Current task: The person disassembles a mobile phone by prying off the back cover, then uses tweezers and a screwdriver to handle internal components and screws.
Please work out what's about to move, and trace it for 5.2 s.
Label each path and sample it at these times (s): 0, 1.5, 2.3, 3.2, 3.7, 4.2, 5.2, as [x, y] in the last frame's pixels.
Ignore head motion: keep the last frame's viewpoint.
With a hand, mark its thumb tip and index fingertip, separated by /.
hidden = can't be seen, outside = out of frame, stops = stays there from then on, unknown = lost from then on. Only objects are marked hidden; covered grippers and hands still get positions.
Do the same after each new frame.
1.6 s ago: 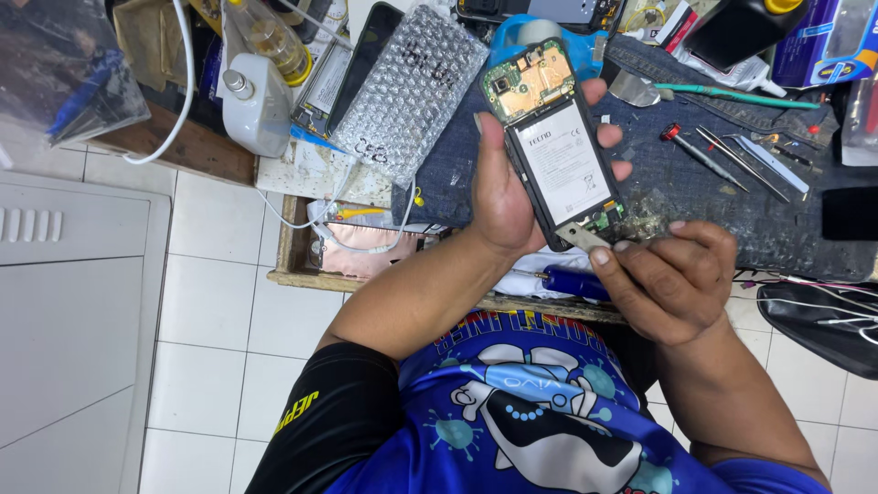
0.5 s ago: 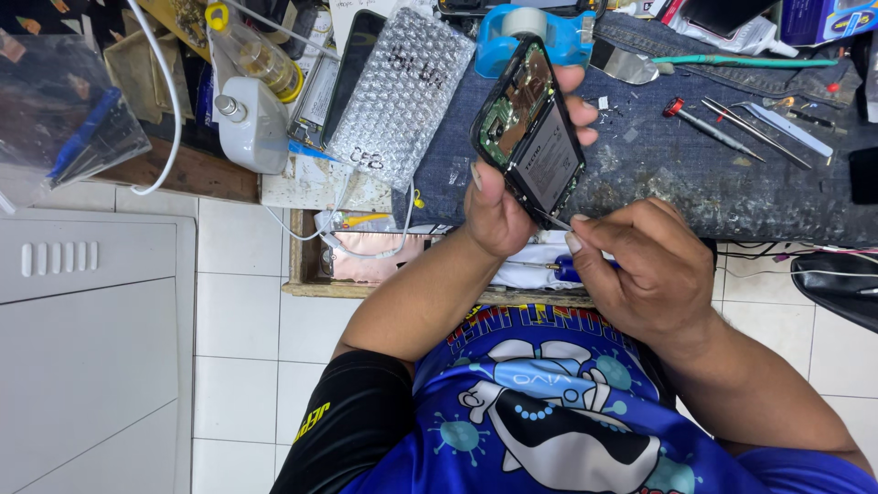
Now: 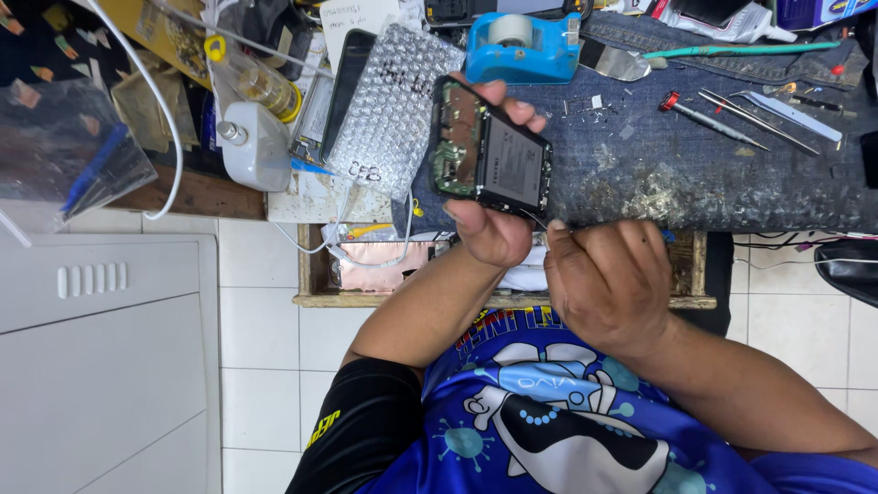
opened Tecno phone with exposed battery: [491, 148] [504, 130] [512, 139] [498, 135] [497, 128] [530, 143] [533, 142]
flat metal pry blade: [540, 224] [574, 225] [544, 214] [530, 209] [525, 204] [543, 210] [548, 201]
left hand: [448, 210]/[464, 90] [432, 169]/[502, 77] [449, 186]/[514, 81] [479, 193]/[470, 72] [476, 187]/[475, 69] [467, 179]/[545, 80] [486, 178]/[536, 79]
right hand: [552, 237]/[549, 220] [590, 238]/[591, 224] [557, 230]/[559, 210] [539, 243]/[537, 215] [546, 246]/[543, 208] [568, 238]/[570, 211] [568, 240]/[560, 201]

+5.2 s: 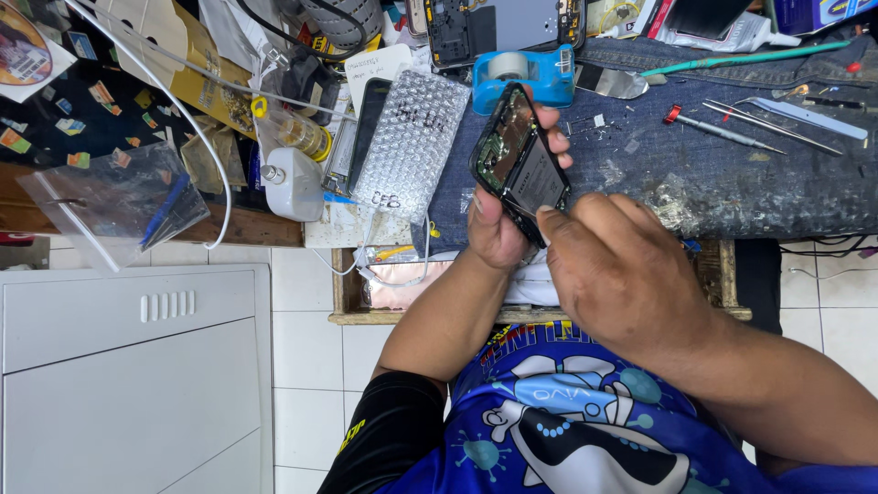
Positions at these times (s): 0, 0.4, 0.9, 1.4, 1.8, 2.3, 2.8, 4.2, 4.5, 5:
opened Tecno phone with exposed battery: [521, 165] [526, 163] [533, 164] [510, 161] [504, 161] [501, 162] [499, 163] [522, 163] [532, 162] [546, 166]
flat metal pry blade: [528, 214] [530, 213] [527, 214] [506, 216] [508, 211] [493, 214] [489, 210] [545, 313] stops
black squeeze bottle with yellow nozzle: [707, 16] [707, 16] [707, 16] [707, 16] [707, 16] [707, 16] [707, 16] hidden [691, 67] [604, 120]
left hand: [477, 198]/[524, 111] [474, 189]/[535, 117] [477, 189]/[550, 121] [478, 206]/[500, 115] [485, 206]/[472, 104] [474, 211]/[462, 103] [473, 202]/[462, 106] [471, 153]/[535, 130] [489, 140]/[543, 117] [495, 129]/[572, 122]
right hand: [550, 248]/[538, 213] [557, 245]/[542, 212] [555, 251]/[544, 214] [529, 264]/[527, 220] [525, 268]/[521, 216] [513, 277]/[511, 217] [509, 267]/[510, 210] [721, 85]/[753, 72] [696, 101]/[715, 60] [634, 149]/[596, 119]

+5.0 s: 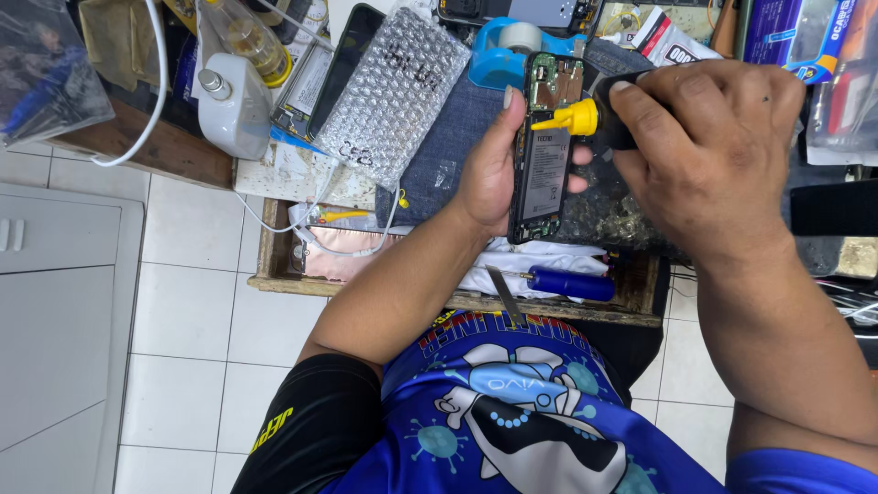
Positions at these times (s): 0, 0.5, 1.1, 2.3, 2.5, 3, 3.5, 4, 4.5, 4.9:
opened Tecno phone with exposed battery: [546, 147] [547, 146] [544, 154] [534, 155] [531, 154] [524, 153] [533, 150] [531, 153] [534, 149] [543, 142]
black squeeze bottle with yellow nozzle: [638, 110] [653, 92] [658, 93] [623, 172] [717, 123] [748, 54] [689, 75] stops
left hand: [506, 94]/[580, 107] [514, 94]/[576, 112] [519, 99]/[575, 119] [503, 98]/[562, 115] [494, 99]/[560, 115] [486, 94]/[557, 105] [491, 90]/[571, 104] [491, 92]/[570, 102] [492, 93]/[571, 99] [491, 88]/[573, 95]
right hand: [653, 147]/[638, 107] [663, 141]/[643, 110] [658, 145]/[640, 121] [620, 191]/[614, 164] [707, 150]/[749, 117] [741, 55]/[775, 53] [728, 103]/[745, 113] outside/[760, 479] [601, 469]/[630, 464] [596, 401]/[621, 411]

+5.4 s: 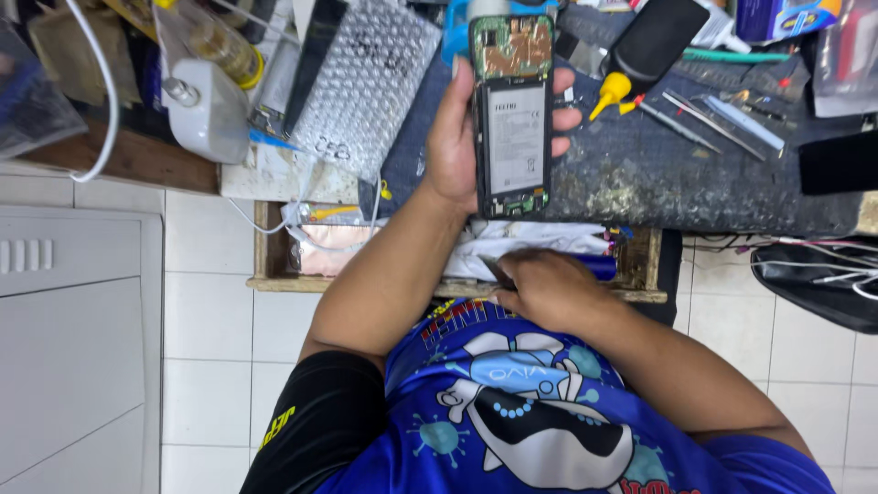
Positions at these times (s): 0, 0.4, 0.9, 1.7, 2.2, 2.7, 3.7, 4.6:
opened Tecno phone with exposed battery: [513, 118] [505, 119] [519, 135] [526, 137] [523, 134] [534, 129] [549, 136] [541, 133]
flat metal pry blade: [497, 272] [513, 259] [523, 264] [582, 208] [559, 191] [559, 191] [563, 204] [558, 190]
left hand: [455, 63]/[544, 59] [439, 66]/[537, 55] [455, 72]/[556, 72] [469, 105]/[542, 70] [470, 139]/[518, 62] [503, 160]/[522, 61] [524, 183]/[532, 84] [516, 165]/[517, 79]
right hand: [497, 298]/[506, 275] [528, 269]/[522, 256] [542, 271]/[533, 258] [585, 214]/[602, 207] [569, 199]/[594, 193] [573, 202]/[596, 193] [559, 220]/[570, 215] [543, 213]/[550, 204]

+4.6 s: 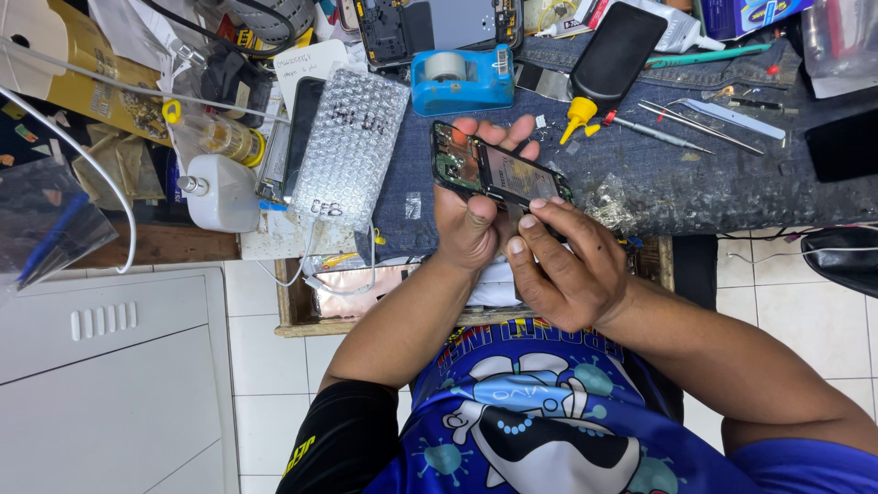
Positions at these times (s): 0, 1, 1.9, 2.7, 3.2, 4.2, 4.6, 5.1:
opened Tecno phone with exposed battery: [501, 173] [511, 168] [510, 166] [513, 169] [507, 169] [523, 184] [521, 184] [503, 167]
flat metal pry blade: [523, 222] [533, 224] [556, 211] [531, 223] [520, 226] [570, 244] [560, 245] [544, 236]
left hand: [477, 207]/[476, 128] [494, 208]/[494, 120] [494, 191]/[501, 114] [498, 204]/[494, 122] [492, 201]/[484, 118] [484, 205]/[519, 117] [484, 208]/[513, 118] [491, 194]/[487, 114]
right hand: [512, 245]/[513, 237] [529, 237]/[539, 232] [549, 207]/[557, 202] [532, 234]/[539, 226] [517, 239]/[520, 230] [577, 248]/[590, 243] [565, 250]/[577, 245] [548, 236]/[556, 229]

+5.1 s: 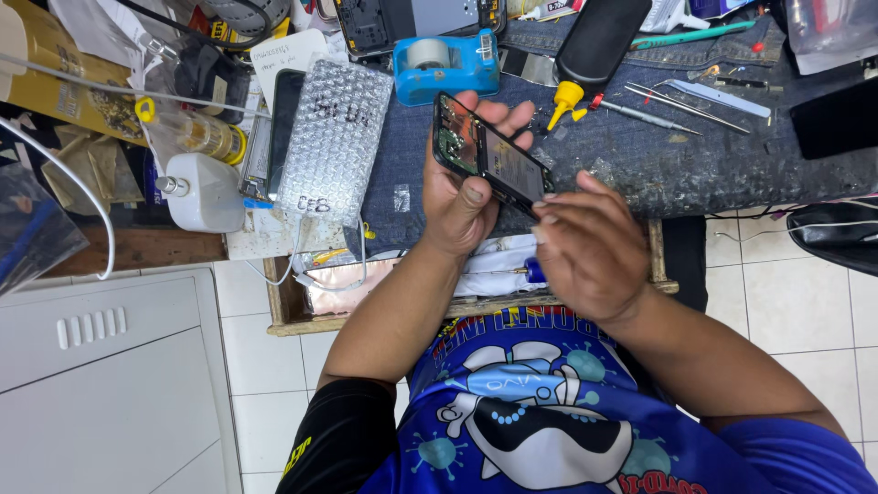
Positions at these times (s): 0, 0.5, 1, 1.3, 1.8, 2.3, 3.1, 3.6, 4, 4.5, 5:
opened Tecno phone with exposed battery: [491, 156] [481, 154] [482, 153] [488, 161] [503, 164] [496, 172] [487, 167] [488, 166] [489, 174] [486, 175] [468, 172]
flat metal pry blade: [534, 227] [519, 219] [508, 223] [508, 228] [536, 225] [529, 232] [502, 228] [499, 229] [573, 210] [540, 237] [511, 242]
left hand: [478, 185]/[473, 102] [468, 190]/[454, 105] [466, 187]/[455, 104] [452, 202]/[459, 106] [479, 198]/[494, 93] [468, 218]/[492, 108] [472, 199]/[466, 110] [475, 194]/[465, 114] [447, 185]/[471, 106] [439, 195]/[472, 110] [434, 187]/[453, 121]
right hand: [538, 228]/[546, 220] [510, 239]/[516, 230] [503, 237]/[508, 231] [504, 249]/[510, 243] [539, 232]/[549, 220] [537, 240]/[544, 233] [503, 242]/[506, 235] [498, 246]/[500, 236] [573, 222]/[577, 210] [544, 242]/[551, 238] [510, 256]/[516, 249]

